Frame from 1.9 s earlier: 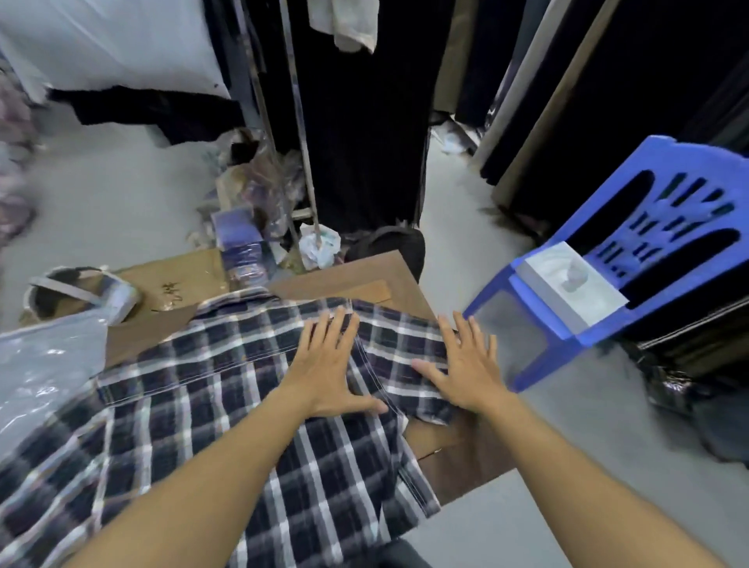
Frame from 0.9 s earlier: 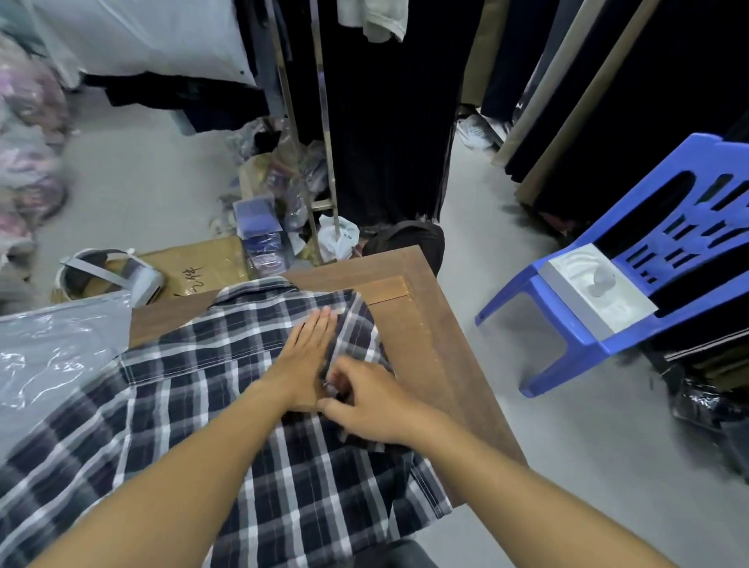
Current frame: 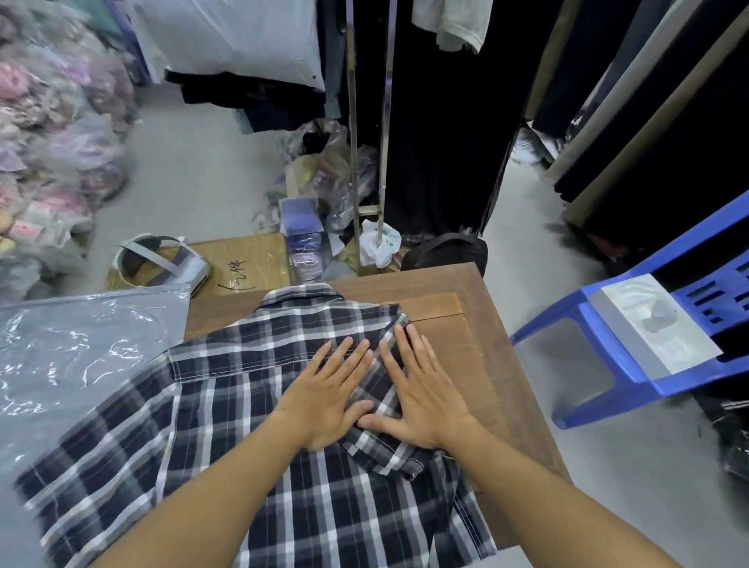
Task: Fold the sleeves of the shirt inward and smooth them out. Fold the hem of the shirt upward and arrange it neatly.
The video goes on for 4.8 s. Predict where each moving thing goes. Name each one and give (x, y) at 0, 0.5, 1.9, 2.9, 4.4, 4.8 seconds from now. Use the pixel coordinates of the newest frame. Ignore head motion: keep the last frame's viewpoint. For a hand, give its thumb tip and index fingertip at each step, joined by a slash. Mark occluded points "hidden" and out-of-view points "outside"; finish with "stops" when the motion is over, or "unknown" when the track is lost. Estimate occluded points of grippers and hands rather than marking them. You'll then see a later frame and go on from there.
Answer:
dark plaid short-sleeved shirt: (298, 445) (295, 451) (298, 448) (343, 427) (313, 314) (307, 320)
left hand: (371, 399)/(367, 350) (198, 350)/(192, 346) (119, 378)/(106, 389) (259, 377)/(231, 339) (181, 148)/(171, 143) (197, 243)/(198, 232)
right hand: (362, 415)/(387, 337) (404, 329)/(406, 314) (194, 474)/(218, 347) (245, 467)/(279, 359) (422, 134)/(417, 134) (416, 209)/(419, 209)

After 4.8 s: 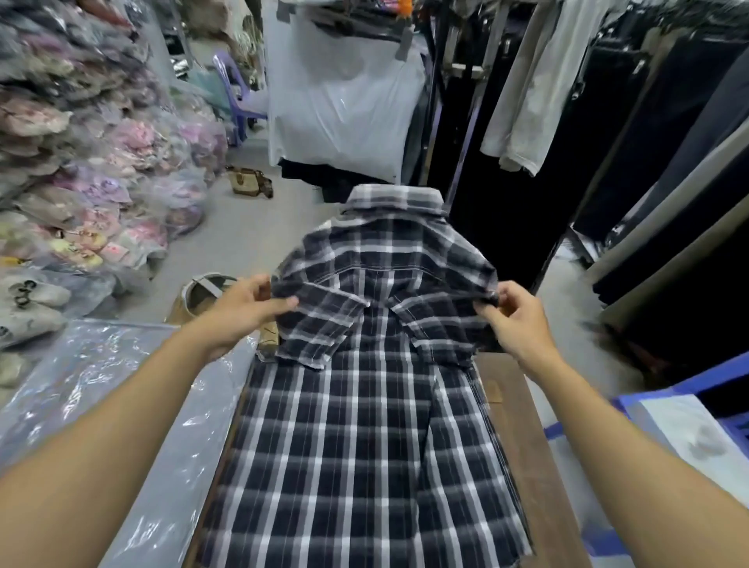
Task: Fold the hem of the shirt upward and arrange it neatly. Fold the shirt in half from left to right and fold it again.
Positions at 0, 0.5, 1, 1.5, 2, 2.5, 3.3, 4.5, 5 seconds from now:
dark plaid short-sleeved shirt: (372, 386) (369, 471) (368, 476) (368, 484) (366, 482) (369, 468) (377, 479) (334, 490) (336, 488)
left hand: (297, 305)/(297, 295) (240, 476)/(261, 474) (297, 421)/(291, 423) (278, 433)/(263, 442) (291, 386)/(260, 364) (363, 384)/(360, 355) (372, 486)/(370, 379) (294, 362)/(328, 386) (304, 398)/(302, 405)
right hand: (477, 305)/(480, 306) (497, 497)/(471, 482) (463, 449)/(470, 453) (470, 480)/(481, 470) (449, 407)/(464, 389) (373, 379)/(377, 353) (461, 417)/(488, 404) (284, 426)/(303, 428) (347, 439)/(363, 403)

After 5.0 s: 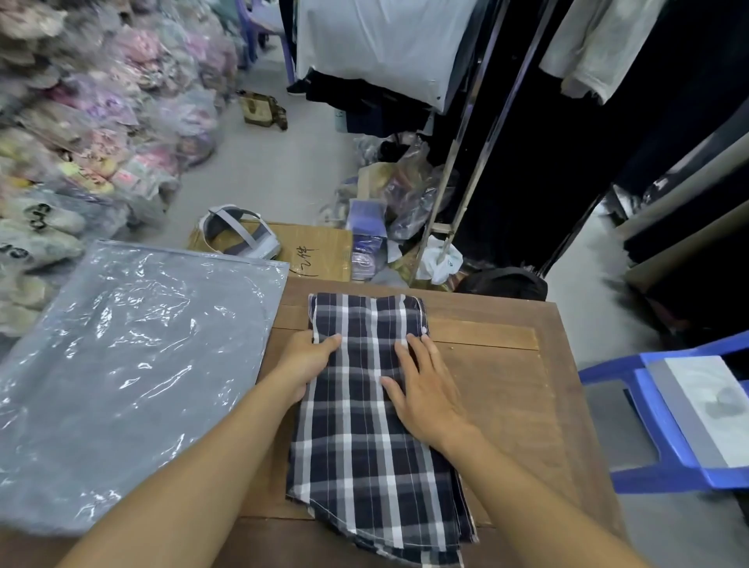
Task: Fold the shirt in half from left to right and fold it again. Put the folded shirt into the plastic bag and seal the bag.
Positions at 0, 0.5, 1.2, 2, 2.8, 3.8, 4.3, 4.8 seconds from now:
dark plaid short-sleeved shirt: (372, 419) (373, 410) (367, 405) (371, 415) (381, 418) (461, 391) (464, 379) (464, 379)
gray translucent plastic zip bag: (140, 372) (140, 372) (140, 372) (140, 372) (140, 372) (140, 372) (130, 383) (151, 376)
left hand: (340, 332)/(336, 339) (342, 295)/(336, 293) (336, 287)/(332, 288) (377, 336)/(372, 304) (348, 296)/(346, 301) (314, 311)/(296, 313) (270, 328)/(246, 297) (273, 322)/(270, 325)
right hand: (384, 374)/(398, 341) (418, 303)/(401, 288) (403, 311)/(402, 295) (380, 430)/(416, 383) (433, 434)/(438, 420) (490, 343)/(488, 328) (355, 320)/(351, 314) (298, 319)/(296, 321)

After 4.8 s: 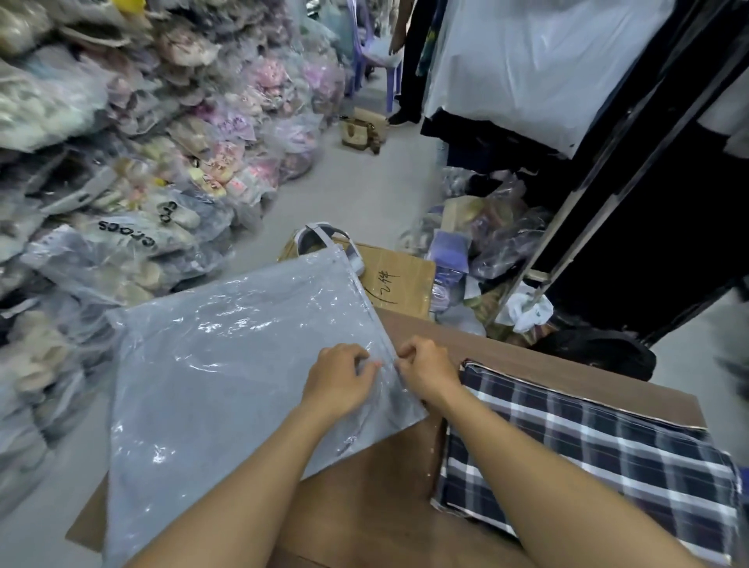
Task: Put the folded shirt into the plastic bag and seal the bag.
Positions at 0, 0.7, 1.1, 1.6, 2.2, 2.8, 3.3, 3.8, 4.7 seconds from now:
dark plaid short-sleeved shirt: (585, 468) (585, 468) (585, 468) (585, 468) (593, 480) (530, 457) (516, 459) (454, 447) (373, 430)
gray translucent plastic zip bag: (252, 386) (282, 366) (277, 365) (285, 375) (287, 392) (298, 402) (295, 403) (307, 402) (327, 409)
left hand: (376, 359)/(369, 360) (378, 386)/(384, 369) (340, 344)/(370, 326) (369, 372)/(387, 322) (393, 413)/(406, 357) (407, 436)/(421, 356) (414, 444)/(430, 363) (425, 448)/(438, 365) (441, 457)/(457, 376)
right hand: (398, 360)/(397, 362) (382, 411)/(393, 369) (372, 448)/(394, 358) (381, 459)/(395, 367) (455, 423)/(446, 417) (414, 418)/(395, 397) (509, 386)/(510, 379) (471, 365)/(474, 357) (481, 388)/(493, 382)

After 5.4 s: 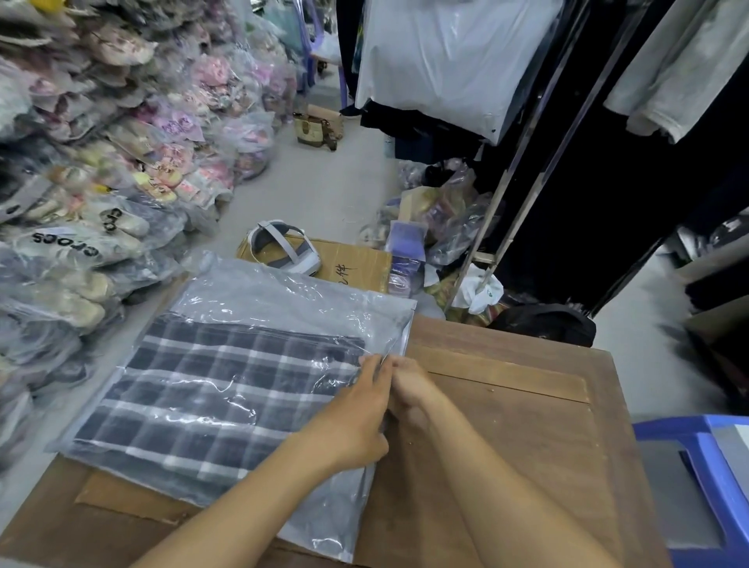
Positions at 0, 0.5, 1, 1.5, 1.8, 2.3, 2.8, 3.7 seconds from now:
dark plaid short-sleeved shirt: (228, 404) (235, 412) (258, 405) (274, 404) (289, 407) (294, 414) (291, 415) (399, 376)
gray translucent plastic zip bag: (252, 392) (262, 403) (278, 398) (291, 394) (305, 395) (310, 396) (318, 401) (411, 362)
left hand: (375, 429)/(389, 355) (417, 362)/(416, 358) (431, 303)/(427, 313) (419, 279)/(422, 291) (421, 279)/(435, 286) (436, 281)/(438, 291) (334, 322)/(304, 299) (400, 384)/(379, 306)
right hand: (367, 371)/(359, 366) (435, 321)/(429, 326) (429, 311)/(430, 322) (415, 387)/(424, 396) (426, 476)/(432, 481) (434, 529)/(451, 540) (376, 380)/(399, 344) (431, 357)/(459, 318)

